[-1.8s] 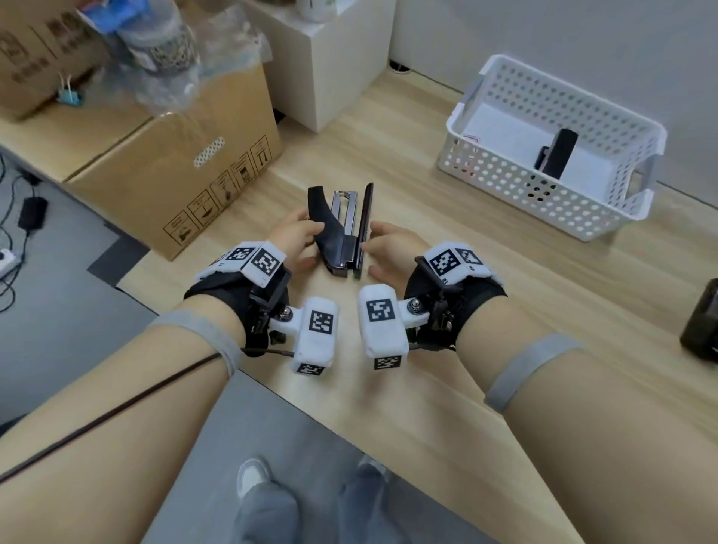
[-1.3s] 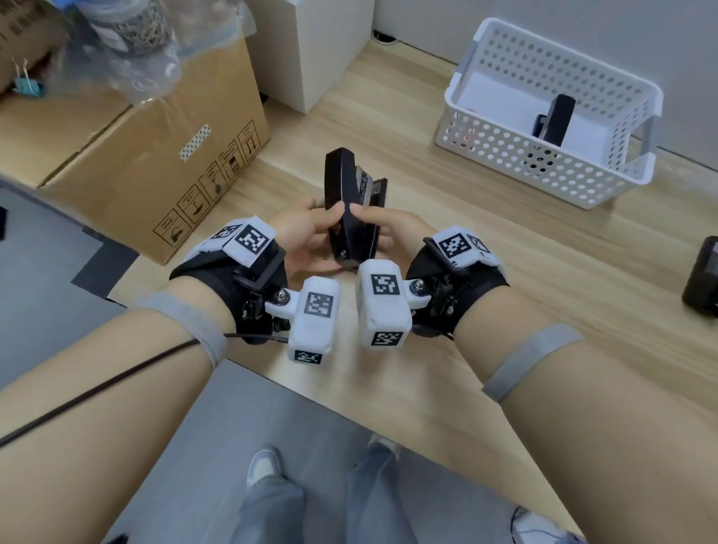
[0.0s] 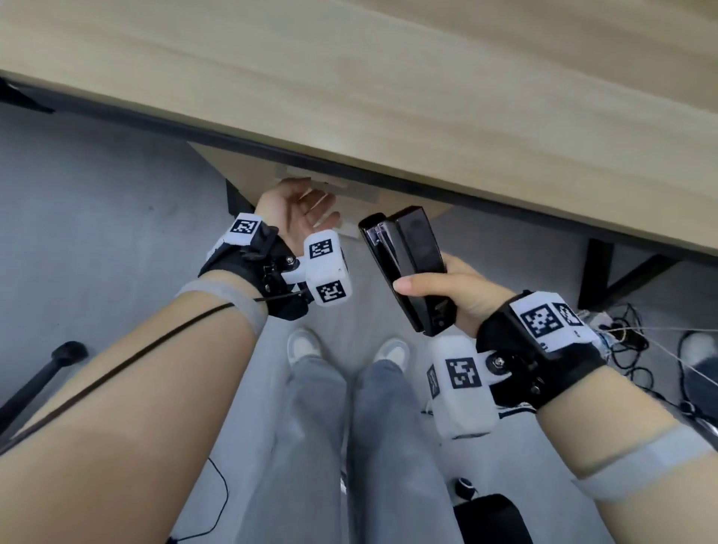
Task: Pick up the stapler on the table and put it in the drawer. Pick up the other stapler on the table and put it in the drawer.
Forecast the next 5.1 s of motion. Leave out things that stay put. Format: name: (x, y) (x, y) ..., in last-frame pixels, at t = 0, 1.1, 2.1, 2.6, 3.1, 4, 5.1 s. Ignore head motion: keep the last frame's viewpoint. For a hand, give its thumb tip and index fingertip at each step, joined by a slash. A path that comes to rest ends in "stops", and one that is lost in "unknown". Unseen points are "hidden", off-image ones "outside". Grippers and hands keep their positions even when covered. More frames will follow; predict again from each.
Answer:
glossy black stapler: (408, 267) (337, 275) (247, 260) (238, 267) stops
dark drawer with wooden front: (320, 188) (312, 268) stops
left hand: (313, 190)/(316, 190) (128, 245)/(68, 212) (197, 325)/(177, 283) (187, 325)/(180, 290) (326, 26)/outside (684, 10)/outside outside
right hand: (396, 292)/(390, 268) (320, 311)/(321, 288) (208, 263)/(252, 259) (219, 265)/(241, 252) (421, 75)/(409, 54) outside (516, 73)/outside

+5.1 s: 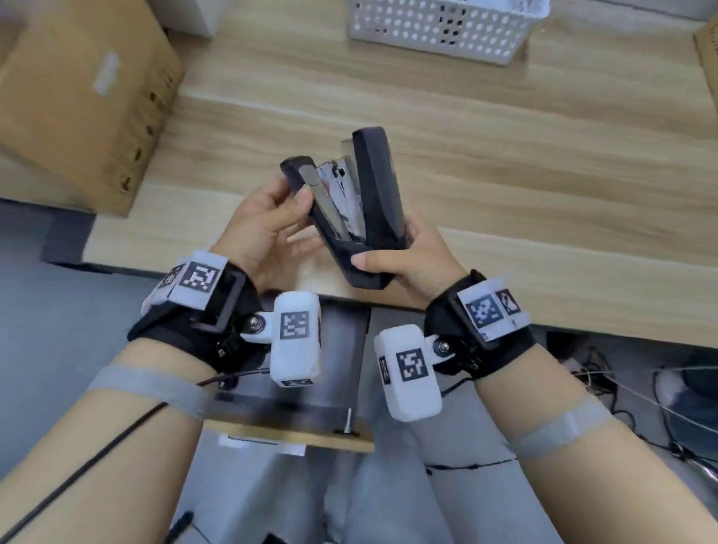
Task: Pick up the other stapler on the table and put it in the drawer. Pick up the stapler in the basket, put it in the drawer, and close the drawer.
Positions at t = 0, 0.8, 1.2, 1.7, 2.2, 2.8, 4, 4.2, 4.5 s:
large dark gray stapler: (353, 207) (272, 357) (256, 359) (253, 357) hidden hidden hidden hidden hidden
left hand: (322, 191)/(324, 170) (204, 340)/(190, 312) (191, 347)/(195, 319) (192, 347)/(197, 321) (257, 283)/(261, 301) (390, 127)/(314, 81) unknown
right hand: (348, 266)/(355, 219) (261, 362)/(285, 350) (233, 366)/(280, 351) (231, 365)/(271, 354) (273, 278)/(269, 289) (459, 21)/(458, 9) unknown

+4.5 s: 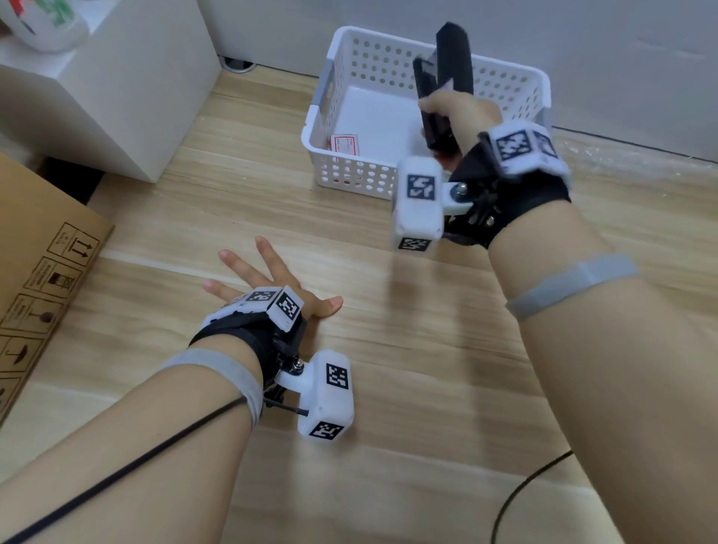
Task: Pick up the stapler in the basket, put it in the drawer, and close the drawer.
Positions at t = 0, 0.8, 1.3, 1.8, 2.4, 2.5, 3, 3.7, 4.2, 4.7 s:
small black stapler: (447, 87) outside outside outside outside outside outside outside hidden hidden
dark drawer with wooden front: outside outside outside outside outside outside outside (196, 500) (221, 460) (227, 461)
left hand: (342, 296)/(258, 237) outside outside/(105, 524) outside/(99, 524) outside/(100, 529) outside/(97, 543) outside outside (169, 494)/(166, 445) (191, 480)/(189, 439)
right hand: (420, 108)/(420, 122) outside outside outside outside outside outside outside (256, 498)/(282, 471) (249, 496)/(280, 462)

